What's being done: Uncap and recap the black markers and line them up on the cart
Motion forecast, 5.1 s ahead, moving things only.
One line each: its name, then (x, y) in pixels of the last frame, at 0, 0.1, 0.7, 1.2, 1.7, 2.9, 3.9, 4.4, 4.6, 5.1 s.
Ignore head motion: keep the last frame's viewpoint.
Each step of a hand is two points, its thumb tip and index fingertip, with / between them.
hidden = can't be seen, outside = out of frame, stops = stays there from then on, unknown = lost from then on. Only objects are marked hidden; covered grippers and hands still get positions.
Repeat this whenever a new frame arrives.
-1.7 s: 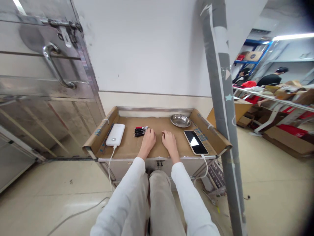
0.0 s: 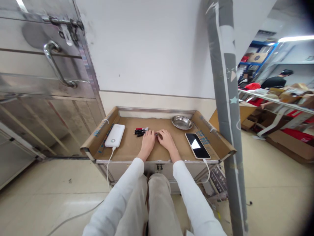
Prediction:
black marker: (156, 134) (157, 132) (157, 128) (153, 127) (158, 130) stops
black marker: (140, 134) (140, 134) (140, 134) (140, 134) (140, 134) (140, 134) (146, 133) (156, 132) (157, 131) (156, 129)
left hand: (154, 135)/(154, 135) (156, 133)/(156, 132) (155, 127)/(155, 124) (153, 127)/(154, 126) (157, 130)/(157, 130) (157, 131)/(158, 130) (146, 135)/(145, 133) (157, 132)/(157, 131) (158, 130)/(157, 128) (153, 128)/(155, 125)
right hand: (159, 136)/(156, 133) (159, 135)/(157, 132) (161, 132)/(160, 131) (162, 132)/(159, 132) (166, 126)/(164, 126) (164, 128)/(162, 128) (163, 131)/(160, 130) (160, 135)/(158, 133) stops

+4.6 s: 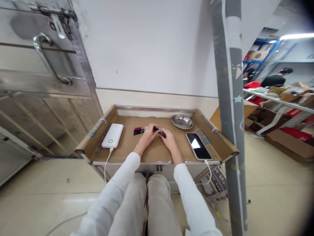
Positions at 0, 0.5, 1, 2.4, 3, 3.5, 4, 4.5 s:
black marker: (139, 132) (139, 132) (139, 132) (142, 131) (156, 133) (154, 129) (159, 132) (158, 134)
left hand: (158, 130)/(157, 127) (152, 128)/(155, 124) (156, 133)/(158, 132) (143, 133)/(143, 131) (157, 134)/(157, 129) (153, 130)/(153, 124) (156, 133)/(156, 131) (155, 133)/(156, 131)

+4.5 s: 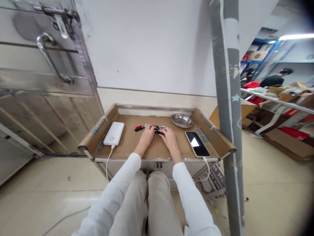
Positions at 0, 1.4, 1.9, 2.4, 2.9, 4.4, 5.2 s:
black marker: (140, 129) (157, 132) (155, 128) (151, 126) (160, 134) (158, 132) (158, 132)
red marker: (141, 127) (141, 127) (141, 127) (141, 127) (141, 127) (142, 126) (156, 131)
left hand: (155, 131)/(157, 129) (157, 133)/(158, 129) (153, 129)/(152, 124) (151, 127)/(151, 125) (156, 136)/(157, 135) (142, 130)/(141, 127) (156, 131)/(154, 124)
right hand: (161, 133)/(159, 131) (161, 133)/(158, 128) (161, 134)/(158, 129) (163, 132)/(161, 131) (168, 130)/(166, 129) (164, 134)/(162, 134) (161, 132)/(158, 128)

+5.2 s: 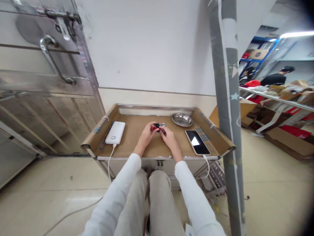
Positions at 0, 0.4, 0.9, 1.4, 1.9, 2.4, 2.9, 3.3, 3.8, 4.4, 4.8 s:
left hand: (157, 130)/(155, 123) (151, 126)/(150, 122) (157, 134)/(157, 134) (157, 134)/(158, 135) (146, 130)/(147, 128) (145, 130)/(146, 128) (145, 130)/(145, 128) (152, 131)/(153, 130) (156, 134)/(157, 133) (154, 133)/(157, 133) (157, 131)/(159, 130)
right hand: (162, 131)/(159, 127) (162, 131)/(159, 128) (162, 132)/(159, 130) (162, 134)/(161, 134) (170, 131)/(168, 131) (170, 132)/(168, 131) (169, 132)/(168, 132) (168, 131)/(165, 131) (163, 135)/(162, 134) (164, 131)/(163, 131) (162, 132)/(160, 132)

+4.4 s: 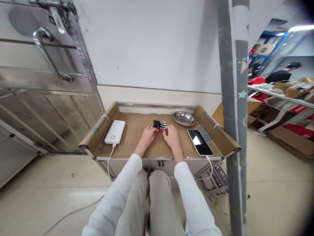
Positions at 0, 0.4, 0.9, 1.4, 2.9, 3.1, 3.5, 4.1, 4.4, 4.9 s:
red marker: (160, 130) (160, 130) (160, 130) (162, 129) (143, 126) stops

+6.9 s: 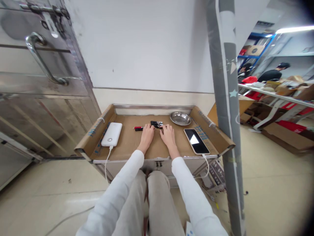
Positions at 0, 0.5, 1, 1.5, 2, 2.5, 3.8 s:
black marker: (158, 127) (157, 129) (160, 127) (157, 129) (144, 130) (139, 131) (139, 131)
left hand: (154, 129)/(154, 129) (155, 130)/(156, 131) (157, 131)/(160, 125) (156, 131)/(155, 130) (147, 130)/(146, 129) (149, 131)/(151, 129) (158, 129)/(161, 125)
right hand: (162, 130)/(161, 128) (161, 130)/(160, 131) (164, 128)/(163, 128) (162, 129)/(160, 129) (159, 132)/(157, 123) (158, 130)/(155, 125) (164, 127)/(163, 127)

